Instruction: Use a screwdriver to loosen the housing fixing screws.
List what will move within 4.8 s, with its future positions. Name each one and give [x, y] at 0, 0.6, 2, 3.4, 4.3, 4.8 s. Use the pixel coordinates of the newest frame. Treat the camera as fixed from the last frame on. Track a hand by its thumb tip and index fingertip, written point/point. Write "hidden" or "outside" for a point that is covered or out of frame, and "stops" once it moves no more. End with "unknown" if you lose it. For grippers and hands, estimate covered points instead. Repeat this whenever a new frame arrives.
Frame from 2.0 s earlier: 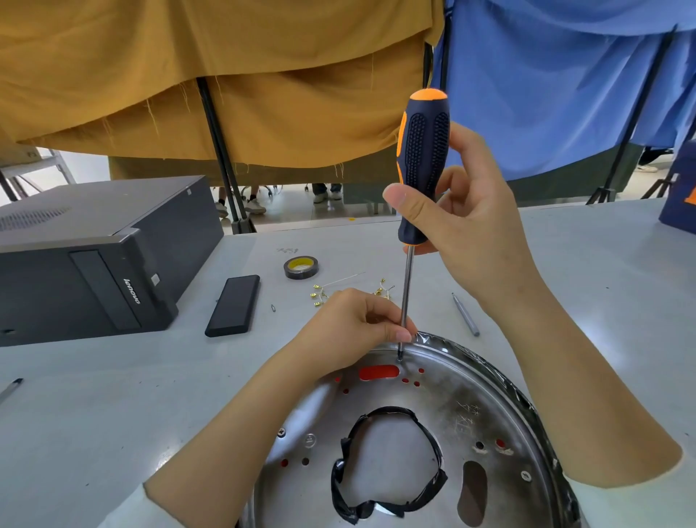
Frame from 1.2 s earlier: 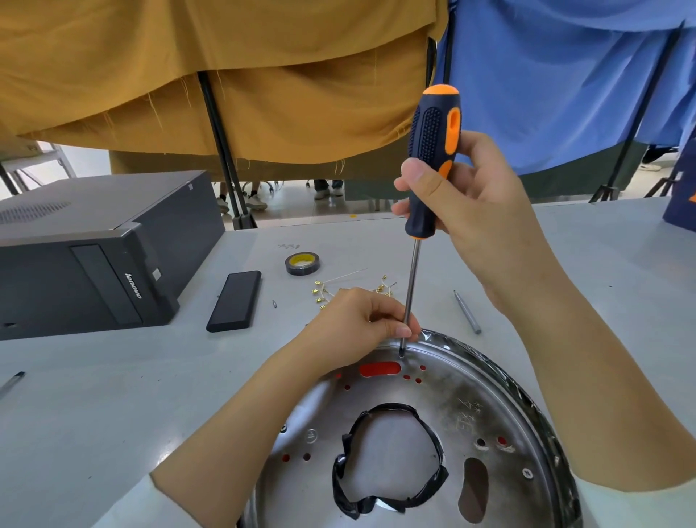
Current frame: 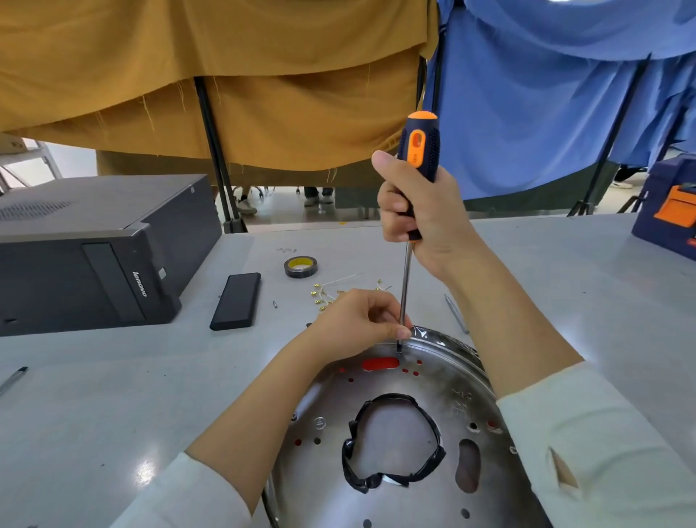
left hand: [409, 333]/[409, 327] [391, 346]/[406, 330] [376, 334]/[414, 323] [406, 337]/[407, 337] [409, 338]/[407, 338] [374, 330]/[411, 330]
right hand: [373, 158]/[403, 177] [399, 159]/[396, 170] [416, 167]/[385, 187] [393, 151]/[415, 162] [396, 157]/[418, 166] [367, 165]/[392, 172]

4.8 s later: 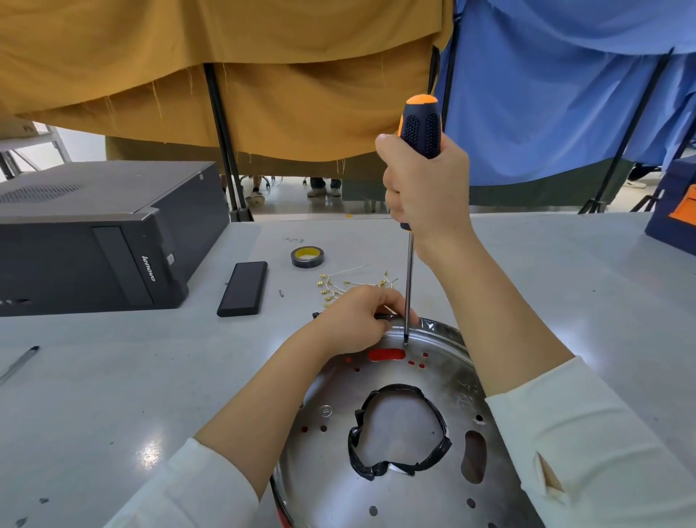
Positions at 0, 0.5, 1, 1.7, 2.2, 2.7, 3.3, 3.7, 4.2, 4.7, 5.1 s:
navy and orange screwdriver: [413, 205] [421, 208] [430, 208] [439, 208] [420, 205] [426, 204] [434, 205] [430, 205] [437, 204] stops
left hand: [381, 321]/[419, 322] [405, 330]/[420, 326] [389, 324]/[417, 317] [384, 320]/[418, 315] stops
right hand: [381, 153]/[406, 161] [386, 139]/[413, 151] [408, 138]/[420, 155] [456, 135]/[442, 152] [422, 147]/[420, 154] [437, 145]/[418, 157] [463, 155]/[409, 172] [454, 156]/[412, 167] [457, 150]/[429, 157] [445, 147]/[423, 150] [431, 153]/[438, 152]

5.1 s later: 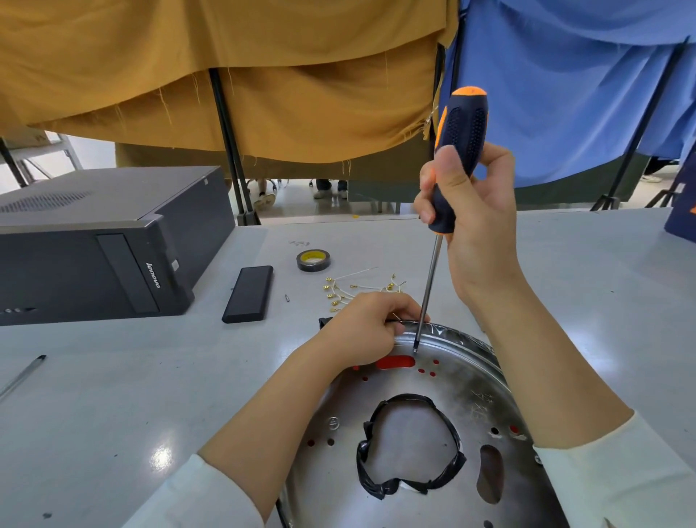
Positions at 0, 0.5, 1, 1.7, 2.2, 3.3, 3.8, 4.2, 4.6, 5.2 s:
navy and orange screwdriver: [446, 207] [441, 206] [440, 206] [443, 206] [456, 207] [490, 194] [533, 198] [572, 240] [520, 298] [506, 302]
round metal cooker housing with red shell: [419, 445] [418, 446] [420, 443] [418, 444] [415, 442] [408, 424] stops
small metal screw: [415, 349] [415, 349] [415, 349] [415, 349] [415, 349] [422, 337] [418, 330] [361, 282] hidden hidden
left hand: [393, 325]/[426, 320] [392, 326]/[427, 321] [392, 325]/[425, 321] [392, 325]/[425, 323] [393, 325]/[419, 315] [429, 345]/[419, 343] [419, 337]/[412, 338] [363, 271]/[361, 277] [322, 298]/[325, 304] [292, 290]/[305, 292]
right hand: [439, 152]/[446, 151] [437, 150]/[443, 153] [437, 136]/[439, 145] [462, 124]/[428, 143] [450, 145]/[446, 148] [520, 125]/[488, 138] [494, 166]/[490, 220] [517, 235]/[512, 194] [484, 289]/[480, 285] [476, 296]/[468, 289]

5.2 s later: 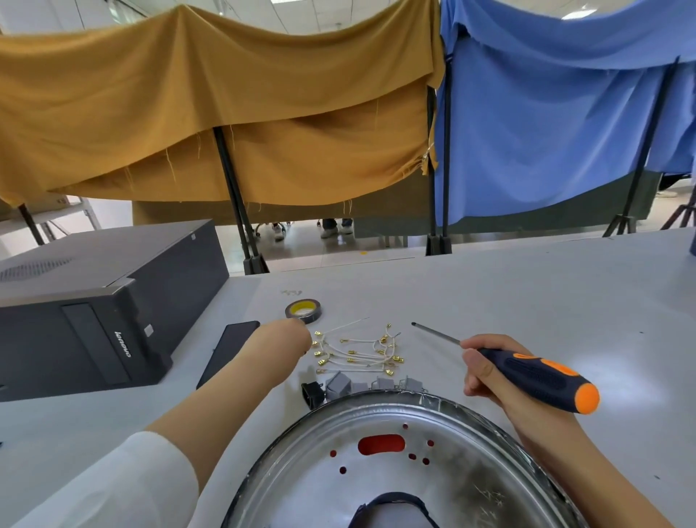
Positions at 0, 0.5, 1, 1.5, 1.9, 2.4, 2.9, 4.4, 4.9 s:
navy and orange screwdriver: [506, 365] [505, 365] [493, 373] [450, 396] [459, 409] [411, 416] [422, 325] [471, 329] [466, 333]
round metal cooker housing with red shell: [400, 499] [400, 499] outside outside outside outside stops
left hand: [272, 350]/[289, 351] [299, 352]/[316, 337] [333, 403]/[305, 433] [367, 408]/[368, 384] [284, 424]/[296, 421] [313, 417]/[348, 395] [333, 412]/[344, 399] [331, 412]/[352, 394] [332, 410]/[350, 394]
right hand: [469, 358]/[461, 348] [466, 359]/[457, 348] [448, 373]/[442, 363] [425, 399]/[427, 406] [450, 428]/[437, 413] [403, 427]/[385, 425] [363, 328]/[397, 360] [428, 304]/[441, 347] [417, 309]/[437, 361]

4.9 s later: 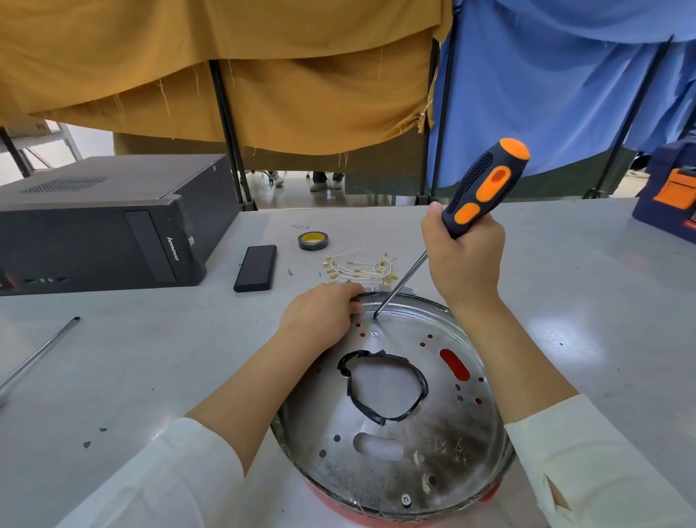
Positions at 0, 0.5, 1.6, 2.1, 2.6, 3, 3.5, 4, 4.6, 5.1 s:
navy and orange screwdriver: [458, 219] [459, 220] [371, 193] [386, 191] [391, 195] [396, 195] [387, 197] [374, 193] [385, 193] [382, 194]
right hand: [428, 207]/[439, 234] [431, 206]/[438, 230] [351, 191]/[366, 199] [362, 194]/[382, 199] [358, 160]/[375, 168] [361, 168]/[384, 178] [344, 164]/[377, 174] [352, 159]/[385, 153] [354, 156]/[400, 155] [363, 167]/[384, 148]

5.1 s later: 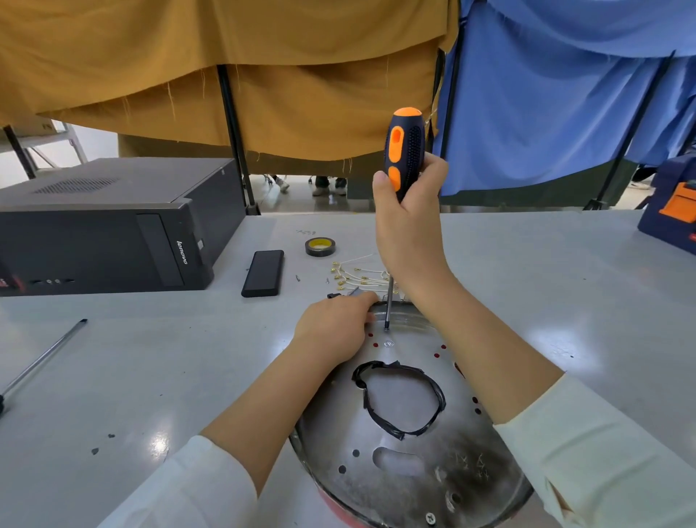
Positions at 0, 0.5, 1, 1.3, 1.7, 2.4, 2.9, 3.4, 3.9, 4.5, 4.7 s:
navy and orange screwdriver: [399, 204] [396, 205] [408, 205] [405, 204] [398, 205] [397, 209] [404, 206] [413, 205] [423, 206] [415, 204] [411, 203]
right hand: [381, 176]/[402, 159] [357, 186]/[383, 190] [376, 178]/[398, 180] [368, 174]/[392, 176] [370, 166]/[385, 181] [357, 175]/[381, 183] [374, 156]/[394, 173] [388, 151]/[410, 161] [396, 165]/[409, 180] [387, 157]/[405, 167] [375, 166]/[402, 173]

